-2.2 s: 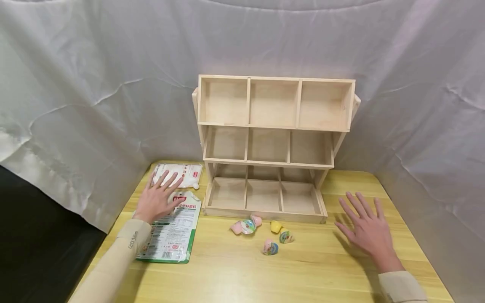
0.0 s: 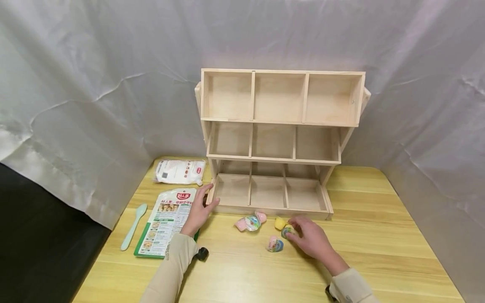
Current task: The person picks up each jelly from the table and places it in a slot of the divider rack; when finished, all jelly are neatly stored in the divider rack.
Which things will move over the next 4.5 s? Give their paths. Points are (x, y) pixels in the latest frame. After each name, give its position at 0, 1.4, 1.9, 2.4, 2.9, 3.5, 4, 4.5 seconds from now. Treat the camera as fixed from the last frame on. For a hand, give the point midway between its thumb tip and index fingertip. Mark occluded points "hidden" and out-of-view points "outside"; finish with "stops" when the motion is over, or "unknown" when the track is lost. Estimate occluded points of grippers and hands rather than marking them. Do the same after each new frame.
yellow jelly cup: (288, 232) (279, 214) (265, 201) (249, 191) (237, 188) (229, 188) stops
right hand: (288, 229) (280, 212) (265, 199) (250, 189) (238, 185) (231, 186) (226, 186) (225, 184)

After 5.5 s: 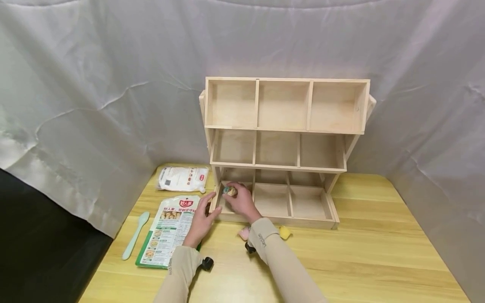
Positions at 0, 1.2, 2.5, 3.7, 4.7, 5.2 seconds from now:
right hand: (226, 190) (226, 195) (283, 218) (284, 231) (287, 231) (283, 225)

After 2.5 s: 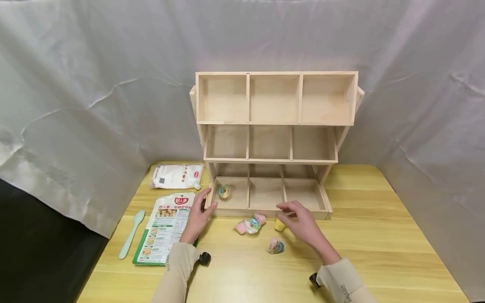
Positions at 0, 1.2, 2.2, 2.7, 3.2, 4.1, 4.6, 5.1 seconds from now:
yellow jelly cup: (280, 225) (276, 227) (279, 225) (276, 220) (267, 210) (238, 198) stops
right hand: (278, 210) (279, 223) (282, 223) (278, 218) (269, 209) (239, 197) (235, 195) (234, 198)

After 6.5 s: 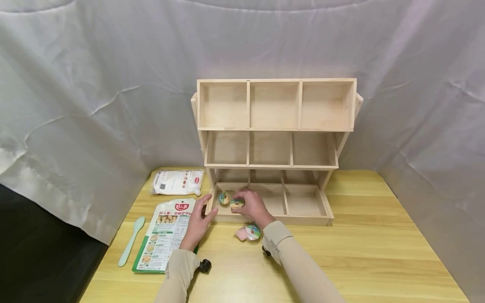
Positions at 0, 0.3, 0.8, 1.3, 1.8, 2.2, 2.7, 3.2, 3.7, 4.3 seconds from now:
pink jelly cup: (276, 251) (276, 251) (276, 251) (276, 251) (275, 248) (276, 247) (275, 247) (277, 244) (279, 229) (280, 210)
right hand: (234, 206) (233, 205) (243, 199) (263, 222) (273, 244) (273, 244) (273, 245) (274, 240) (278, 225) (279, 207)

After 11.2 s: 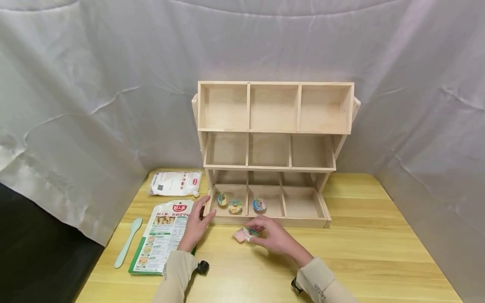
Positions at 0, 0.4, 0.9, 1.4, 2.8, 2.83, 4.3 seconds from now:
pink jelly cup: (260, 227) (260, 226) (260, 228) (262, 230) (266, 223) (266, 223) (266, 216)
right hand: (249, 234) (251, 231) (251, 234) (256, 233) (262, 225) (262, 224) (263, 215)

